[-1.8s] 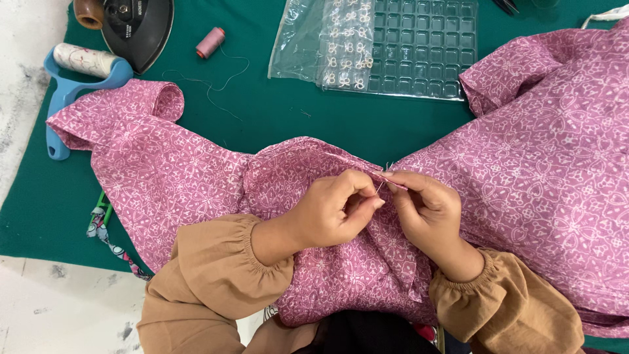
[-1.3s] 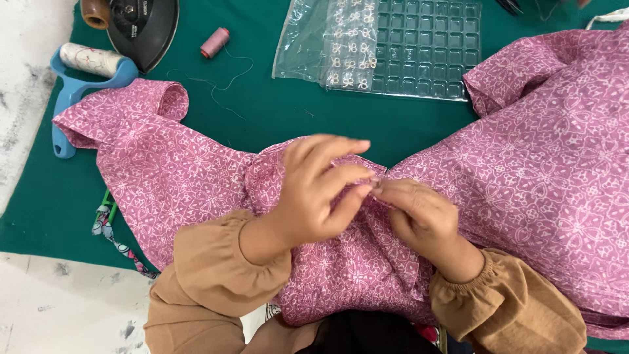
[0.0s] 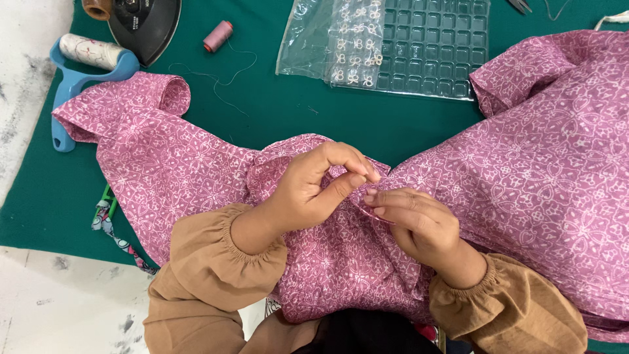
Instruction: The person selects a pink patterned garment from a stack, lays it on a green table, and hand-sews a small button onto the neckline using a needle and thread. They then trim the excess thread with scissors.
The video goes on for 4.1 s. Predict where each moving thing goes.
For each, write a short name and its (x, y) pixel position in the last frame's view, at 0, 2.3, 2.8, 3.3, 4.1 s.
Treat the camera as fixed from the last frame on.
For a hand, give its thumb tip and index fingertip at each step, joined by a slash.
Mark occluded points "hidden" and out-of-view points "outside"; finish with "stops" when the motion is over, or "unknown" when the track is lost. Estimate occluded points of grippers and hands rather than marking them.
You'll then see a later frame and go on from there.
pink patterned garment: (259, 192) (260, 213) (265, 214) (261, 212) (259, 192)
right hand: (384, 207)/(382, 209) (378, 194)/(375, 187) (390, 205)/(392, 207) (386, 190)/(385, 179) (386, 202)/(386, 192)

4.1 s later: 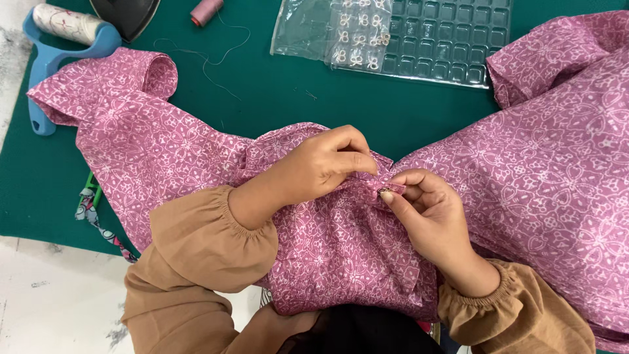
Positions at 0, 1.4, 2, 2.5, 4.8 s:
right hand: (387, 196)/(389, 185) (383, 193)/(381, 182) (381, 194)/(378, 182) (381, 192)/(377, 181) (383, 146)/(380, 136)

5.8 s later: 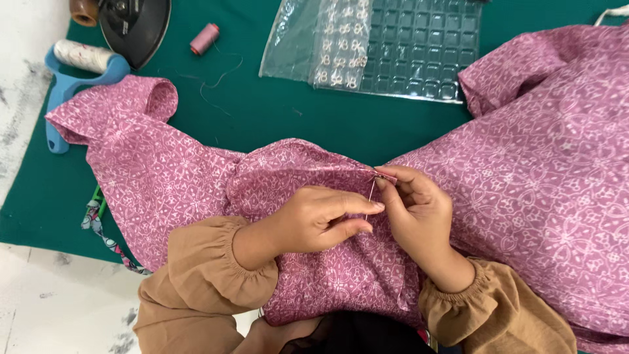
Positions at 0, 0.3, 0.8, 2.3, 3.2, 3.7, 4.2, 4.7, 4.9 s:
sewing needle with thread: (371, 197) (370, 197) (370, 197) (348, 179) (52, 41) (31, 23) outside (186, 48) (309, 145)
left hand: (367, 230)/(376, 211) (368, 235)/(372, 218) (369, 234)/(372, 217) (343, 180)/(340, 166) (50, 46)/(59, 42) (32, 38)/(30, 21) outside (142, 31)/(137, 18) (297, 128)/(298, 129)
right hand: (382, 183)/(381, 168) (382, 188)/(380, 174) (379, 189)/(375, 176) (374, 196)/(367, 187) (368, 195)/(364, 185) (367, 199)/(362, 190) (362, 207)/(354, 197) (369, 185)/(364, 175) (380, 178)/(381, 174)

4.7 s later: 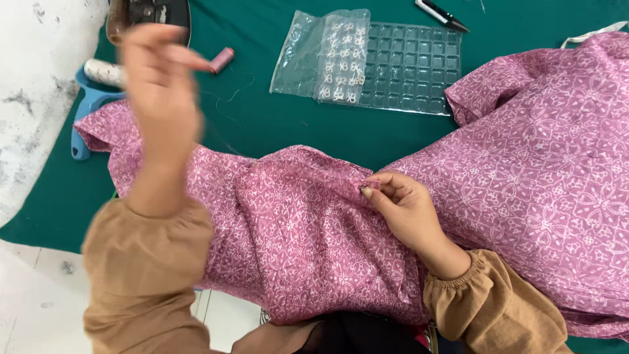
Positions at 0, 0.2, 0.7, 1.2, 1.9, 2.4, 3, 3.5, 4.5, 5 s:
sewing needle with thread: (209, 69) (318, 149) (361, 220) (364, 228) (365, 230) (366, 231) (369, 229) (370, 231) (365, 228) (366, 217)
left hand: (175, 54)/(172, 44) (307, 134)/(308, 134) (350, 229)/(355, 222) (351, 240)/(362, 228) (349, 243)/(361, 231) (349, 243)/(362, 234) (356, 241)/(368, 228) (364, 242)/(369, 229) (365, 271)/(347, 245) (362, 223)/(357, 204)
right hand: (368, 192)/(363, 183) (378, 184)/(379, 179) (372, 219)/(378, 217) (376, 231)/(383, 227) (375, 234)/(381, 231) (372, 234)/(379, 232) (379, 230)/(385, 230) (381, 229)/(386, 230) (369, 230)/(372, 222) (364, 235)/(357, 247)

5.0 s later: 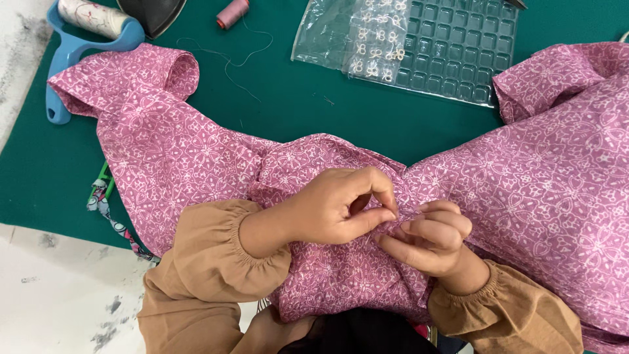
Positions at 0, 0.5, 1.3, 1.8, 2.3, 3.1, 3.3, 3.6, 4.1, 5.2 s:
pink patterned garment: (255, 191) (258, 189) (258, 193) (260, 201) (260, 209) (257, 209) (258, 210) (258, 209) (258, 200) (257, 192)
sewing needle with thread: (395, 215) (379, 182) (389, 175) (348, 208) (94, 193) outside outside outside (36, 50) (368, 175)
left hand: (389, 220)/(386, 201) (372, 183)/(374, 177) (377, 181)/(377, 183) (350, 233)/(338, 207) (145, 178)/(67, 211) outside outside outside (43, 58)/(5, 91) (359, 178)/(354, 174)
right hand: (382, 228)/(375, 242) (388, 231)/(382, 237) (377, 221)/(378, 226) (387, 208)/(389, 209) (381, 211)/(382, 212) (376, 213)/(379, 213) (376, 211)/(381, 213) (387, 189)/(384, 192) (377, 179)/(375, 171) (378, 184)/(374, 172)

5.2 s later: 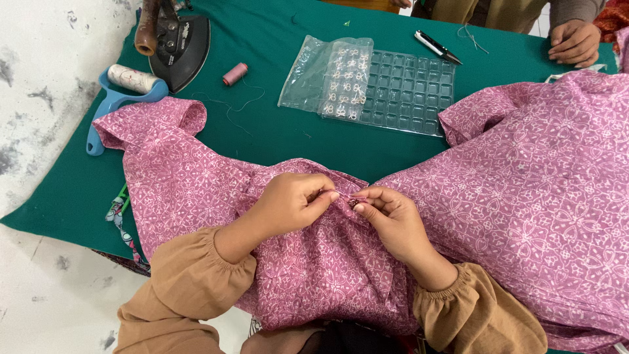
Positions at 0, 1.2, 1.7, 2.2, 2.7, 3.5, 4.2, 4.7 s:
pink patterned garment: (252, 211) (255, 226) stops
sewing needle with thread: (344, 195) hidden hidden (362, 259) (359, 261) (314, 328) (297, 324) (299, 332)
left hand: (336, 196)/(333, 194) (93, 343)/(87, 330) (156, 329)/(154, 319) (354, 260)/(360, 255) (353, 269)/(357, 264) (311, 332)/(313, 330) (298, 329)/(297, 331) (298, 337)/(298, 336)
right hand: (359, 207)/(355, 197) (363, 241)/(335, 223) (373, 240)/(369, 231) (376, 279)/(386, 256) (371, 240)/(367, 235) (366, 231)/(369, 234) (373, 270)/(375, 261) (363, 266)/(367, 260)

